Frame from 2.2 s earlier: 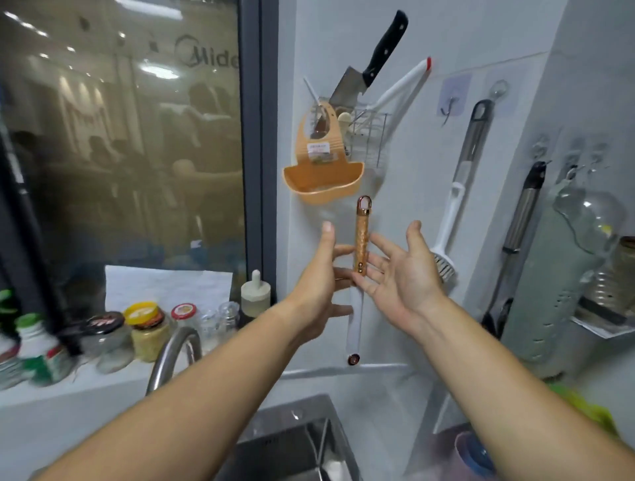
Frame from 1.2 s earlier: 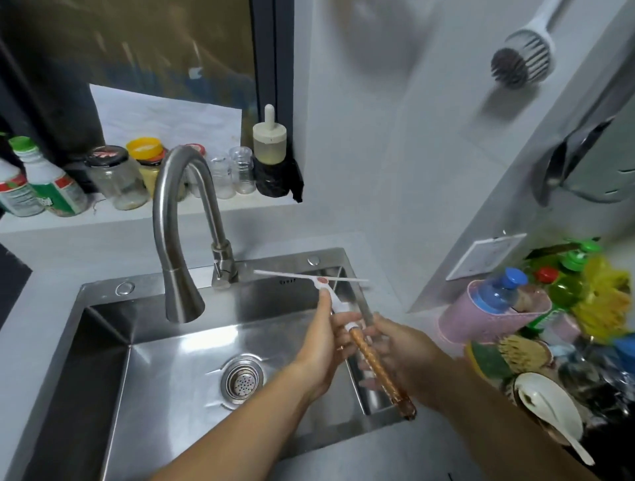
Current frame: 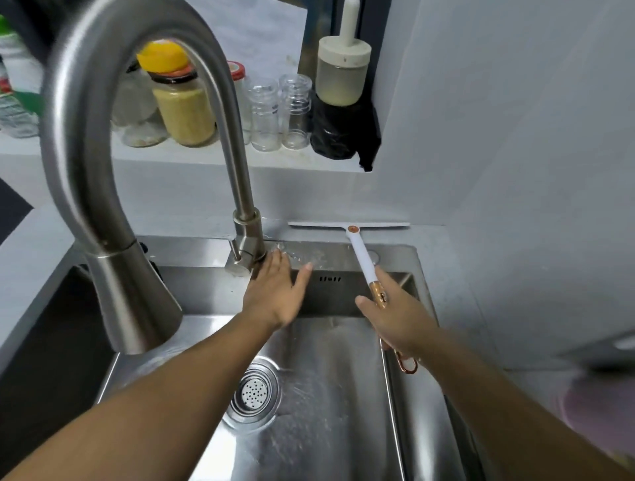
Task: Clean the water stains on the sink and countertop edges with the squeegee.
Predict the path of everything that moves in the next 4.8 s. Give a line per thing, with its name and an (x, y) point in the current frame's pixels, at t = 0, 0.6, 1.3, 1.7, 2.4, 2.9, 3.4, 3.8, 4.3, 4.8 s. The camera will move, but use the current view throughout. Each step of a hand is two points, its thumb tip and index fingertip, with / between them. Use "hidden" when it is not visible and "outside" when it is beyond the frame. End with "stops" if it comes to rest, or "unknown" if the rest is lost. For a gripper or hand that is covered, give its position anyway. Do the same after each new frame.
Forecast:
white squeegee with copper handle: (365, 263) (363, 267) (387, 287) (410, 253) (432, 295) (432, 370) (353, 419) (138, 395) (124, 250) (105, 327)
left hand: (307, 264)/(284, 250) (305, 268)/(276, 245) (312, 256)/(291, 241) (317, 242)/(311, 235) (318, 245)/(309, 239) (316, 253)/(306, 244) (246, 355)/(245, 352) (4, 349)/(12, 345) (6, 304)/(18, 282) outside/(7, 280)
right hand: (358, 295)/(371, 266) (377, 312)/(373, 267) (407, 324)/(396, 289) (427, 282)/(415, 257) (449, 338)/(441, 303) (452, 429)/(444, 377) outside/(367, 430) (156, 468)/(156, 404) (122, 279)/(138, 259) (101, 377)/(118, 338)

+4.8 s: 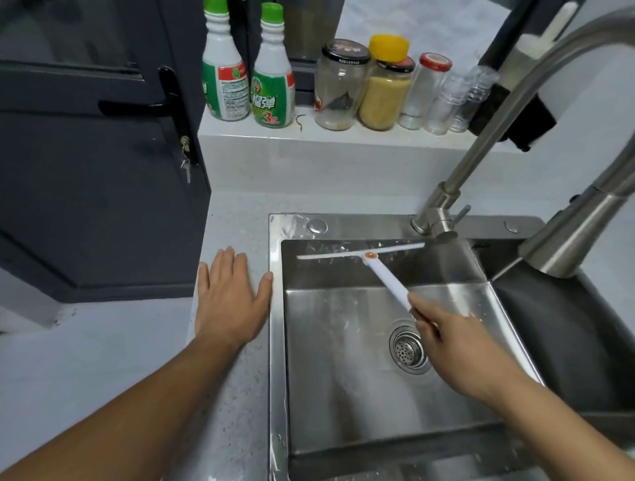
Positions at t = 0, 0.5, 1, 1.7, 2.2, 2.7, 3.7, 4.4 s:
white squeegee with copper handle: (393, 284) (365, 251) (297, 233) (333, 271) (306, 282) (286, 262) (304, 388) (291, 411)
left hand: (265, 273)/(241, 255) (264, 274)/(244, 263) (238, 316)/(210, 299) (241, 344)/(202, 319) (234, 359)/(206, 337) (241, 373)/(205, 348) (206, 456)/(147, 420) outside/(149, 445)
right hand: (418, 320)/(403, 292) (385, 281)/(373, 258) (320, 255)/(308, 241) (370, 297)/(348, 269) (344, 299)/(324, 279) (320, 283)/(304, 260) (354, 428)/(329, 390) (348, 443)/(317, 407)

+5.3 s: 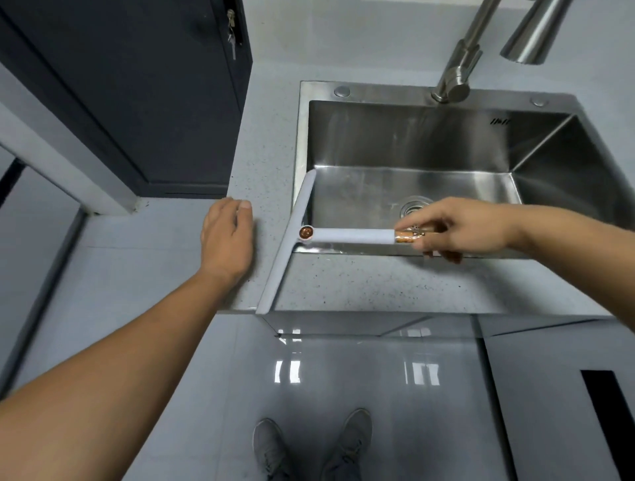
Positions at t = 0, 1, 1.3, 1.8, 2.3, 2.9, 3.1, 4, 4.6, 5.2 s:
white squeegee with copper handle: (352, 235) (494, 234) (477, 249) (520, 225) (552, 243) (582, 244) (625, 228) outside outside (596, 247)
left hand: (242, 203)/(251, 212) (352, 218)/(337, 216) (356, 217)/(339, 221) (357, 219)/(345, 223) (374, 225)/(360, 221) (474, 220)/(450, 216) (502, 217)/(482, 217) (473, 223)/(455, 230) (465, 236)/(446, 242) (472, 239)/(451, 238)
right hand: (414, 245)/(391, 236) (554, 227)/(526, 222) (523, 242)/(500, 236) (579, 213)/(551, 215) (607, 240)/(597, 248) (630, 233)/(618, 233) outside outside outside/(632, 285) (568, 284)/(575, 270)

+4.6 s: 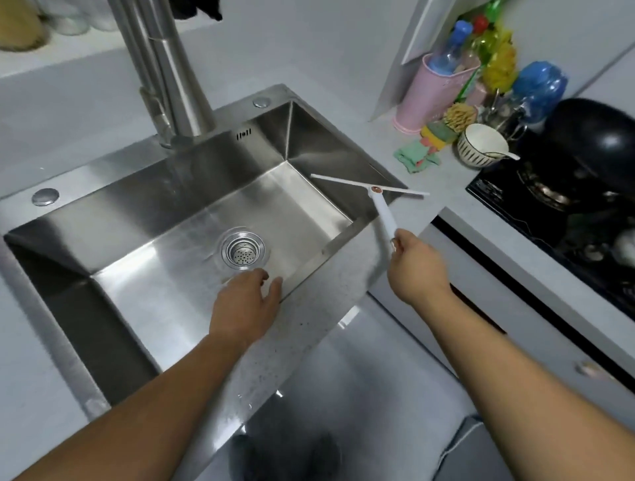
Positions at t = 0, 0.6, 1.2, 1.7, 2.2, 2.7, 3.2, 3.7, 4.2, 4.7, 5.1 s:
white squeegee with copper handle: (385, 215) (358, 233) (381, 215) (328, 271) (378, 233) (362, 213) (329, 216) (322, 163) (323, 154) (329, 188) (326, 132)
left hand: (276, 278)/(268, 286) (282, 278)/(270, 277) (283, 277)/(272, 278) (267, 278)/(269, 275) (249, 272)/(256, 280) (259, 273)/(260, 284) (253, 269)/(234, 276) (257, 258)/(229, 265) (263, 251)/(245, 264) stops
right hand: (403, 253)/(392, 242) (360, 276)/(359, 255) (382, 248)/(382, 237) (331, 306)/(334, 281) (422, 258)/(413, 259) (410, 194)/(396, 201) (339, 179)/(334, 189) (330, 128)/(324, 136) (330, 119)/(325, 128) (331, 155)/(326, 160) (332, 99)/(329, 103)

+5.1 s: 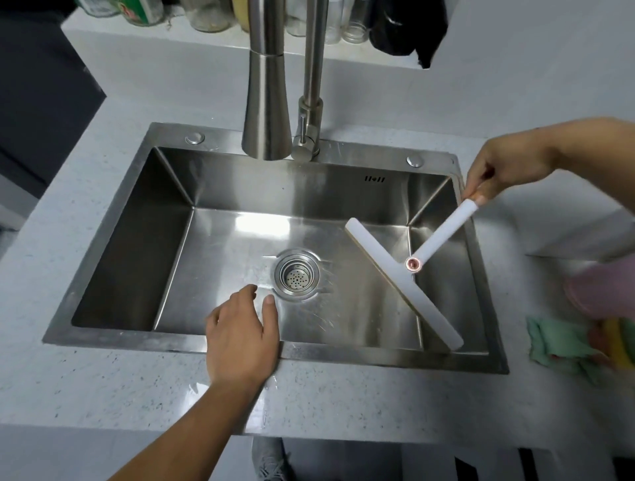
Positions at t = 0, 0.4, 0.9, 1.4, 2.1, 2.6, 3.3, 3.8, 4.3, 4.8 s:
white squeegee with copper handle: (444, 232) (413, 300) (466, 204) (480, 163) (378, 143) (414, 186) (427, 235) (483, 227) (470, 359) (496, 314)
left hand: (266, 297)/(257, 291) (265, 298)/(257, 291) (323, 297)/(313, 299) (327, 296)/(315, 299) (323, 295)/(316, 291) (325, 295)/(317, 292) (326, 297)/(315, 294) (326, 296)/(320, 302) (324, 301)/(322, 308) (413, 283)/(421, 292)
right hand: (481, 204)/(470, 205) (438, 269)/(428, 265) (484, 170)/(479, 168) (506, 182)/(493, 184) (386, 174)/(383, 168) (436, 214)/(425, 201) (450, 257)/(440, 257) (491, 259)/(480, 255) (478, 405)/(474, 368) (519, 365)/(508, 327)

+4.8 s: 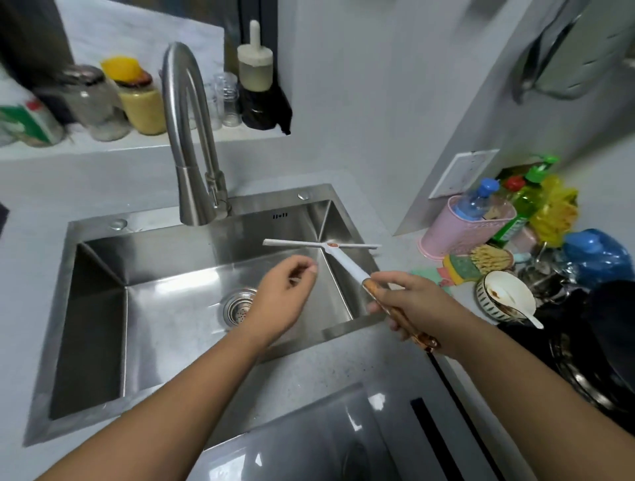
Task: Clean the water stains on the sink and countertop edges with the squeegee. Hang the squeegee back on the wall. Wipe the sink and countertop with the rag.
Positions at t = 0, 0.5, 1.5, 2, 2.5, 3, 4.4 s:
white squeegee with copper handle: (350, 266) (396, 200) outside outside outside outside hidden
green rag: (430, 277) (430, 277) hidden hidden hidden hidden (368, 337)
left hand: (314, 269)/(320, 273) (399, 198)/(394, 211) outside outside outside outside (275, 337)/(269, 341)
right hand: (374, 289)/(368, 274) (411, 190)/(395, 206) outside outside outside outside (369, 355)/(364, 326)

